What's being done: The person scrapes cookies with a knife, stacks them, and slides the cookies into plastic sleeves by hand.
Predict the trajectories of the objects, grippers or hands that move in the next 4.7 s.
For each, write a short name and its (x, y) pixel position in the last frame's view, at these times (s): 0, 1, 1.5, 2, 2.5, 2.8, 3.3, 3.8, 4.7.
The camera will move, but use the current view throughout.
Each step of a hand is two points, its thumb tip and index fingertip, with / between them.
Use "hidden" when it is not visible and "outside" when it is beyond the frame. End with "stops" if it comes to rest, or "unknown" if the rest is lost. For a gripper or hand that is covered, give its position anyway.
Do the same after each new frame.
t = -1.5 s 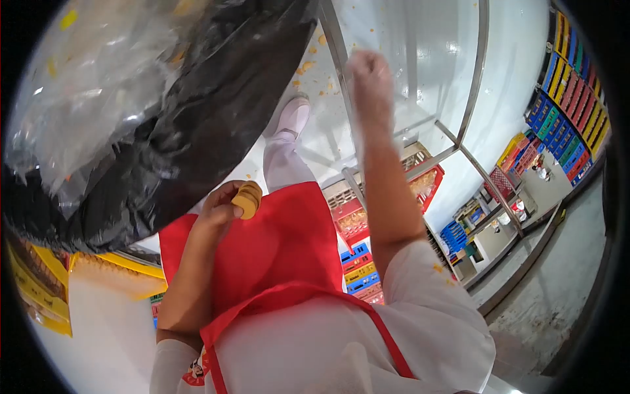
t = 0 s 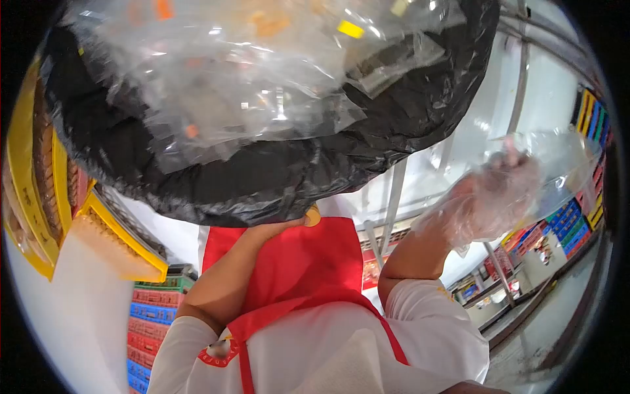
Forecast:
stack of round cookies: (312, 216) (314, 222) (242, 265) (167, 307) (110, 306) (74, 308) hidden (61, 326) hidden
crumpled clear plastic wrapper: (549, 172) (158, 132) (155, 163) hidden hidden hidden hidden hidden hidden
left hand: (304, 219)/(304, 203) (309, 221)/(308, 204) (309, 215)/(307, 198) (163, 319)/(170, 292) (106, 310)/(109, 299) (71, 315)/(70, 299) unknown
right hand: (505, 178)/(519, 157) (209, 201)/(199, 180) (232, 268)/(208, 259) outside/(286, 392) unknown

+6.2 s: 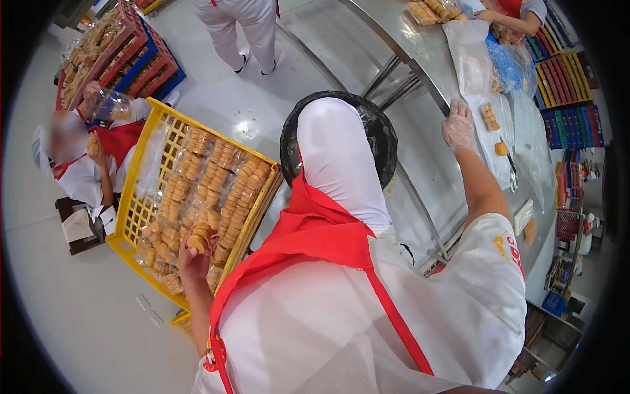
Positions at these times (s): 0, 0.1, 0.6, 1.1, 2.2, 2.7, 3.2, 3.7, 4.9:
stack of round cookies: (200, 237) (202, 239) (216, 224) (238, 186) (219, 243) (226, 229) (220, 235) (205, 258) (268, 190)
left hand: (193, 249)/(200, 225) (195, 249)/(203, 227) (210, 232)/(217, 214) (231, 194)/(239, 174) (212, 254)/(219, 229) (221, 239)/(228, 217) (213, 246)/(220, 222) (199, 271)/(205, 241) (259, 194)/(270, 179)
right hand: (449, 119)/(456, 97) (449, 119)/(457, 96) (450, 119)/(457, 96) (448, 120)/(456, 97) (449, 119)/(457, 96) (449, 119)/(456, 97) (449, 120)/(457, 97) (449, 120)/(457, 97) (417, 258)/(415, 263)

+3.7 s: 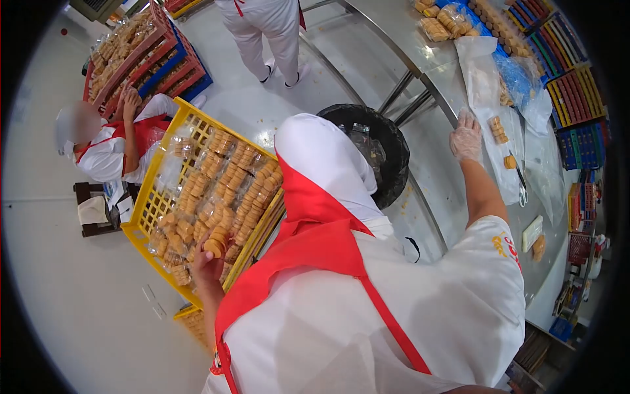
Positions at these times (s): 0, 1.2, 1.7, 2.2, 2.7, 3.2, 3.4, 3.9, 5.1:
stack of round cookies: (216, 243) (282, 188) (467, 267) (490, 306) (510, 265) (524, 217) (527, 217) (527, 219) (528, 222)
left hand: (209, 253)/(219, 228) (273, 190)/(285, 179) (466, 273)/(469, 259) (483, 313)/(485, 298) (466, 272)/(469, 261) (411, 207)/(405, 212) (470, 154)/(463, 148) (508, 146)/(509, 119) (520, 131)/(519, 127)
right hand: (457, 132)/(465, 109) (423, 269)/(421, 276) (474, 286)/(482, 268) (492, 318)/(498, 299) (512, 270)/(514, 255) (523, 218)/(532, 213) (524, 219)/(533, 212) (525, 222)/(533, 214) (527, 224)/(533, 217)

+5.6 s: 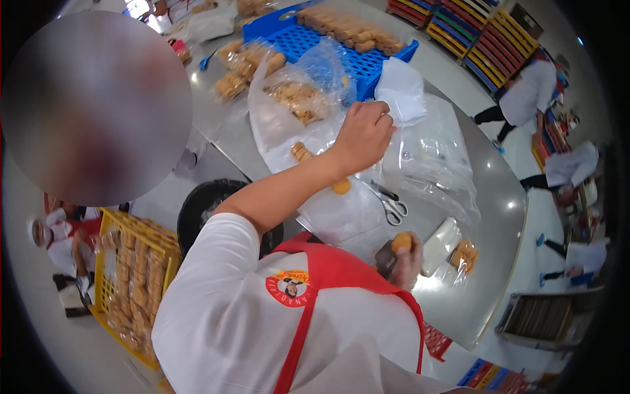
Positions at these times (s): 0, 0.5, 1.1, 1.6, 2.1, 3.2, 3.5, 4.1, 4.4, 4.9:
stack of round cookies: (402, 243) (331, 236) (272, 240) (301, 135) (302, 149) (289, 161) (270, 161) (289, 130) (295, 118) (300, 120)
clear plastic sleeve: (379, 153) (313, 196) (268, 198) (294, 204) (315, 207) (285, 160) (270, 153) (297, 121) (299, 122) (309, 129)
left hand: (388, 131)/(382, 125) (319, 180)/(309, 175) (242, 167)/(246, 159) (272, 172)/(265, 173) (265, 159)/(268, 163) (238, 176)/(222, 118) (282, 165)/(221, 116) (309, 135)/(298, 111) (335, 158)/(316, 125) (302, 172)/(315, 140)
right hand: (399, 247)/(407, 231) (334, 254)/(326, 208) (278, 258)/(267, 220) (308, 136)/(304, 129) (316, 135)/(295, 138) (299, 182)/(286, 134) (283, 185)/(278, 146) (290, 161)/(318, 114) (297, 151)/(309, 103) (295, 152)/(305, 115)

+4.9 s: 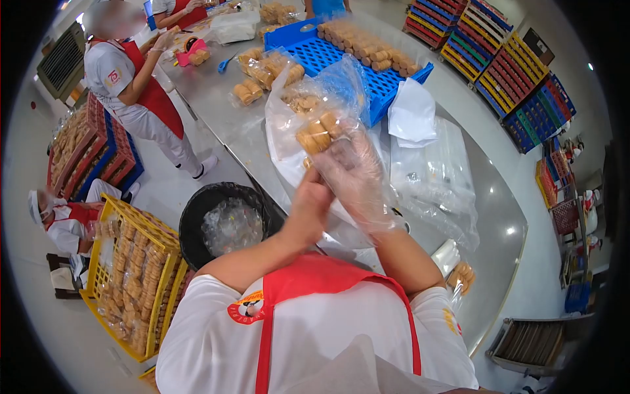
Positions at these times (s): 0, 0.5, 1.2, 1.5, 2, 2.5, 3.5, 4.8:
stack of round cookies: (320, 133) (282, 175) (248, 214) (253, 215) (260, 213) (269, 211) (285, 220) (300, 234)
short stack of round cookies: hidden (358, 195) (351, 197) (348, 200) (351, 199) (352, 200) (314, 228) (306, 208)
clear plastic sleeve: (327, 143) (305, 223) (260, 214) (265, 216) (263, 217) (281, 214) (324, 234) (335, 228)
left hand: (318, 183)/(331, 154) (290, 206)/(305, 202) (218, 189)/(248, 196) (224, 188)/(256, 199) (221, 179)/(262, 192) (237, 182)/(269, 188) (301, 264)/(289, 203) (314, 222)/(308, 198)
right hand: (313, 164)/(325, 129) (308, 227)/(301, 224) (351, 201)/(355, 193) (345, 207)/(348, 200) (349, 202)/(353, 195) (352, 216)/(361, 180) (321, 246)/(312, 224) (375, 216)/(341, 206)

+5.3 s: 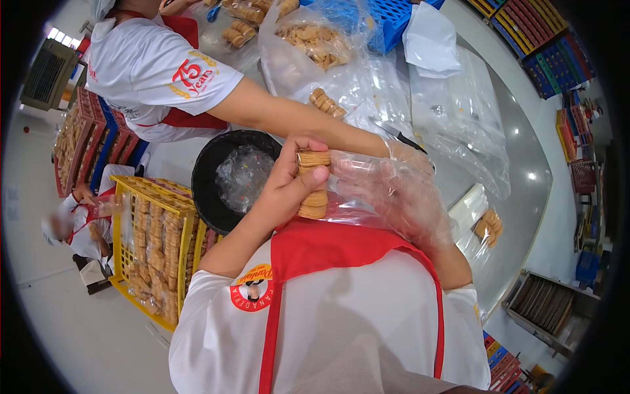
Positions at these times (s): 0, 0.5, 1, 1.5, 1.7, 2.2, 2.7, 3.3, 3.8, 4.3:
stack of round cookies: (313, 201) (323, 201) (314, 220) (317, 227) (327, 218) (355, 204) (353, 211) (346, 203) (328, 216) (324, 193)
short stack of round cookies: (314, 165) (321, 167) (329, 187) (328, 213) (331, 210) (364, 174) (356, 177) (348, 170) (342, 189) (340, 172)
clear plastic sleeve: (356, 187) (360, 189) (358, 215) (374, 236) (377, 232) (391, 206) (387, 204) (381, 194) (368, 216) (366, 196)
left hand: (322, 173)/(322, 147) (329, 202)/(319, 138) (314, 248)/(336, 162) (316, 245)/(345, 191) (334, 226)/(353, 190) (361, 213)/(364, 146) (355, 191)/(352, 154) (337, 222)/(355, 148) (327, 236)/(347, 174) (328, 219)/(353, 161)
right hand: (377, 173)/(345, 162) (408, 168)/(360, 155) (376, 264)/(352, 207) (368, 293)/(343, 233) (370, 277)/(345, 226) (445, 174)/(392, 179) (442, 177)/(392, 176) (430, 159)/(376, 164) (383, 263)/(357, 226) (419, 252)/(405, 202)

